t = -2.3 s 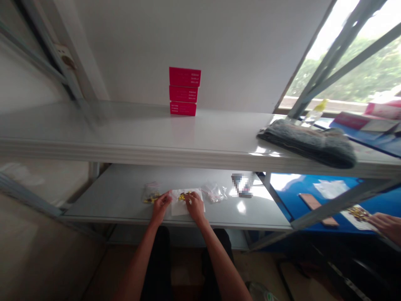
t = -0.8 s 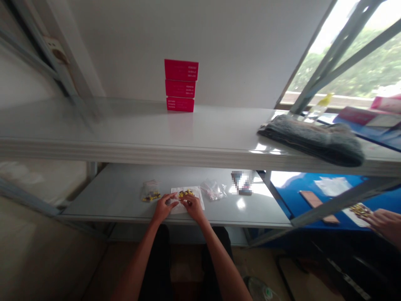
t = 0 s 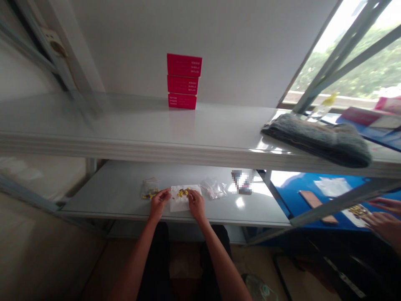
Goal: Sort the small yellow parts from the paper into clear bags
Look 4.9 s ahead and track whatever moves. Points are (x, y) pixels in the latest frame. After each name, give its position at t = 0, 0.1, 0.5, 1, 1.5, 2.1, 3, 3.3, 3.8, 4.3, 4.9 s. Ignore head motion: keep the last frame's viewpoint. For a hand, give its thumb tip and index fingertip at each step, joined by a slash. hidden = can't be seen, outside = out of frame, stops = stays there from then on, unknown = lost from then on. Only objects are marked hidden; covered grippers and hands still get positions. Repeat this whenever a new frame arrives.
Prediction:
left hand: (171, 194)/(170, 189) (170, 193)/(170, 189) (173, 195)/(172, 190) (176, 198)/(176, 194) (170, 193)/(171, 189) (177, 198)/(176, 192) (171, 194)/(170, 190) (171, 195)/(170, 194) (174, 196)/(175, 198) (177, 197)/(178, 199) (172, 194)/(172, 196)
right hand: (190, 195)/(185, 190) (189, 197)/(183, 192) (184, 198)/(181, 199) (180, 201)/(178, 202) (185, 198)/(182, 199) (181, 199)/(179, 200) (185, 200)/(178, 196) (182, 200)/(179, 201) (187, 194)/(184, 195) (184, 197)/(182, 198) (199, 195)/(195, 193)

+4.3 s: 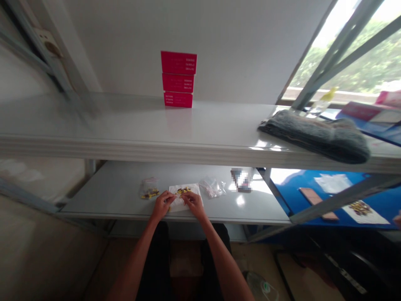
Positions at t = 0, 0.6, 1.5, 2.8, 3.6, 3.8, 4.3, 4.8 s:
left hand: (175, 197)/(177, 198) (171, 194)/(171, 196) (175, 196)/(174, 197) (167, 191)/(171, 194) (173, 197)/(173, 198) stops
right hand: (183, 197)/(181, 197) (198, 194)/(194, 192) (185, 196)/(182, 197) (184, 198)/(184, 200) (178, 199)/(178, 201) stops

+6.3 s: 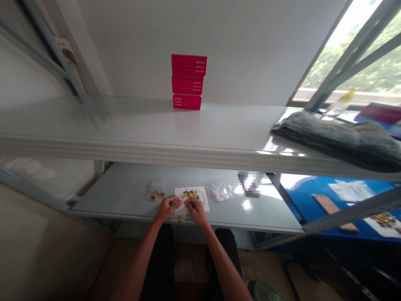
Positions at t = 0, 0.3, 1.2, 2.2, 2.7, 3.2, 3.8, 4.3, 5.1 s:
small clear zip bag: (181, 212) (179, 213) (163, 189) stops
left hand: (182, 202)/(181, 203) (182, 202)/(181, 204) (158, 179)/(160, 181) (178, 197)/(180, 196) (187, 202)/(189, 199) (184, 199)/(185, 197) stops
right hand: (186, 201)/(186, 207) (184, 202)/(184, 207) (209, 189)/(207, 185) (201, 198)/(197, 197) (191, 200)/(189, 203) (194, 199)/(190, 200) (200, 198)/(196, 199) (190, 204)/(187, 205) (195, 200)/(192, 200)

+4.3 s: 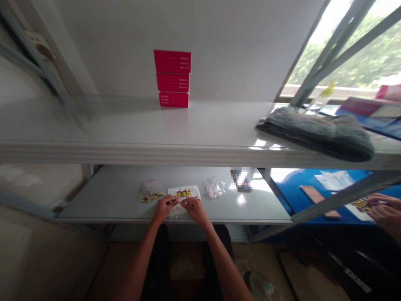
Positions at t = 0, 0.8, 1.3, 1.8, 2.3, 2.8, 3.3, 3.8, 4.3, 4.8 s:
left hand: (180, 200)/(180, 198) (177, 199)/(179, 198) (180, 201)/(181, 199) (178, 200)/(180, 200) (177, 200)/(179, 198) (179, 204)/(179, 198) (179, 203)/(179, 199) (178, 201)/(177, 195) (176, 199)/(174, 196) (172, 197)/(172, 196)
right hand: (183, 203)/(180, 204) (188, 199)/(185, 198) (182, 204)/(182, 204) (180, 207)/(178, 207) (181, 205)/(177, 204) (183, 205)/(177, 202) (186, 200)/(184, 200) (184, 203)/(178, 199) (184, 205)/(179, 201) (189, 199)/(186, 199)

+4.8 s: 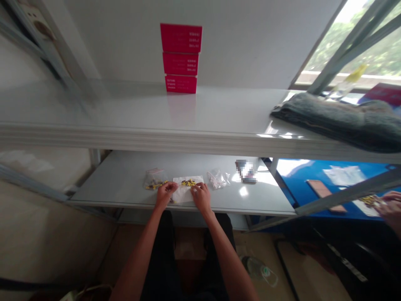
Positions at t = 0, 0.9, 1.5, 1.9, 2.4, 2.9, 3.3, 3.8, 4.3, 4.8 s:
right hand: (193, 189)/(190, 188) (187, 192)/(184, 192) (194, 189)/(191, 190) (187, 191)/(186, 191) (194, 186)/(189, 182) (192, 185)/(188, 185) (184, 190)/(181, 192) (187, 192)/(184, 194) (191, 201)/(189, 204) (189, 204)/(187, 207)

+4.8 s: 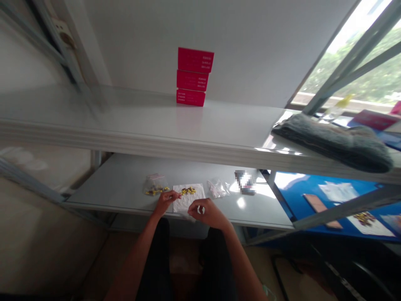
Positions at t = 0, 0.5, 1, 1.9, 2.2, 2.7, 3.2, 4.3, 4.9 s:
right hand: (190, 212)/(188, 214) (189, 193)/(185, 192) (188, 194)/(186, 192) (186, 197)/(184, 199) (185, 197)/(184, 199) (187, 196)/(186, 198) (188, 195)/(186, 198) (186, 197)/(185, 202) (194, 192)/(192, 200)

